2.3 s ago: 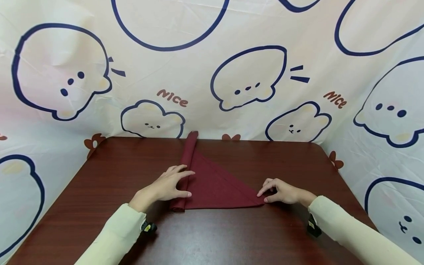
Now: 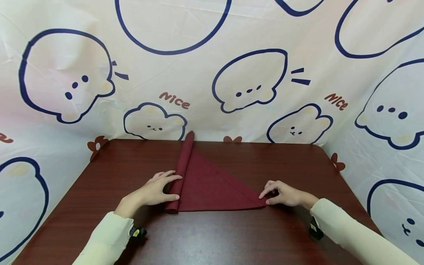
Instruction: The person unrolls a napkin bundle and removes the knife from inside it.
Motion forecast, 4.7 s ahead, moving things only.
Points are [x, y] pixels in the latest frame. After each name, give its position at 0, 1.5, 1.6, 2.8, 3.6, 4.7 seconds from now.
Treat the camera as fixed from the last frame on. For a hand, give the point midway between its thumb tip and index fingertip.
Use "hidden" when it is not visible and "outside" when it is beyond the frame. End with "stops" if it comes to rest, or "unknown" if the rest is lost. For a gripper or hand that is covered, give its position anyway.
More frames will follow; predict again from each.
left hand: [176, 187] [167, 184] [169, 182] [174, 187] [174, 191] [166, 189]

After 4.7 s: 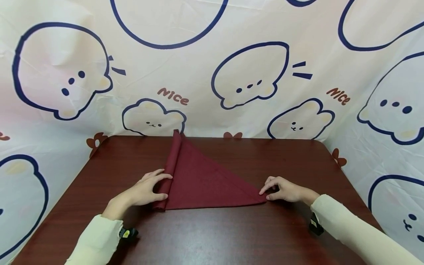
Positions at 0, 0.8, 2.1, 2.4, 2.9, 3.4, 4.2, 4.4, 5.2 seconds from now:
burgundy cloth napkin: [199, 180] [197, 179] [198, 179] [197, 180] [197, 179] [197, 179] [193, 180] stops
left hand: [165, 186] [153, 185] [166, 179] [166, 181] [165, 181] [164, 186] [151, 186] [149, 186] [140, 184]

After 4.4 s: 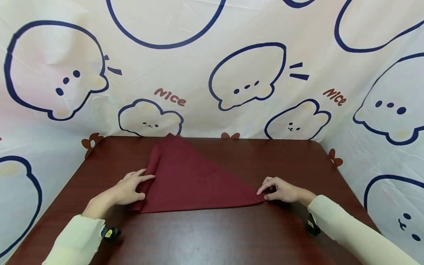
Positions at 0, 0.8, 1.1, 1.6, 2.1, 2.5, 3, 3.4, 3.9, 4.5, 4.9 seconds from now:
burgundy cloth napkin: [189, 181] [187, 181] [187, 181] [187, 182] [190, 181] [202, 181] [211, 181] stops
left hand: [146, 187] [136, 185] [135, 185] [139, 185] [143, 186] [154, 185] [165, 183] [165, 183] [168, 182] [171, 188] [167, 188]
right hand: [256, 196] [256, 196] [256, 197] [256, 197] [259, 197] [271, 198] [281, 200] stops

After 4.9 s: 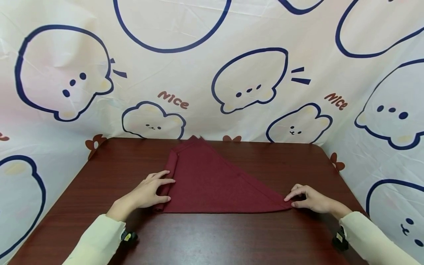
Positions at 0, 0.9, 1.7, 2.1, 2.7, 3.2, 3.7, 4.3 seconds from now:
left hand: [168, 190] [156, 187] [154, 186] [154, 181] [163, 189] [159, 189] [152, 188] [146, 188]

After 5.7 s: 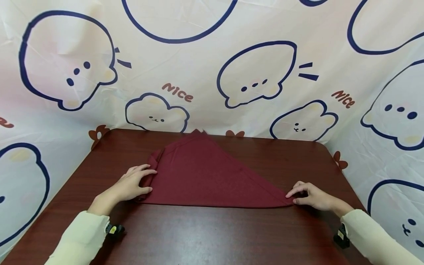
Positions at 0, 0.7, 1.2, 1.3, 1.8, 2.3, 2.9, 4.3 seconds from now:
left hand: [151, 180] [140, 179] [143, 178] [144, 180] [147, 182] [147, 184] [146, 184] [144, 183]

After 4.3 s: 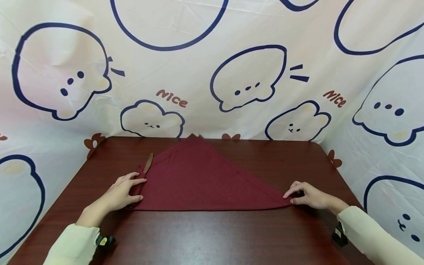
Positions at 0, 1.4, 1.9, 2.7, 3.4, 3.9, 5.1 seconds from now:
wooden knife: [142, 176] [138, 177] [137, 176] [133, 177] stops
left hand: [140, 189] [135, 188] [133, 188] [127, 188] [128, 188] [127, 184] [132, 191]

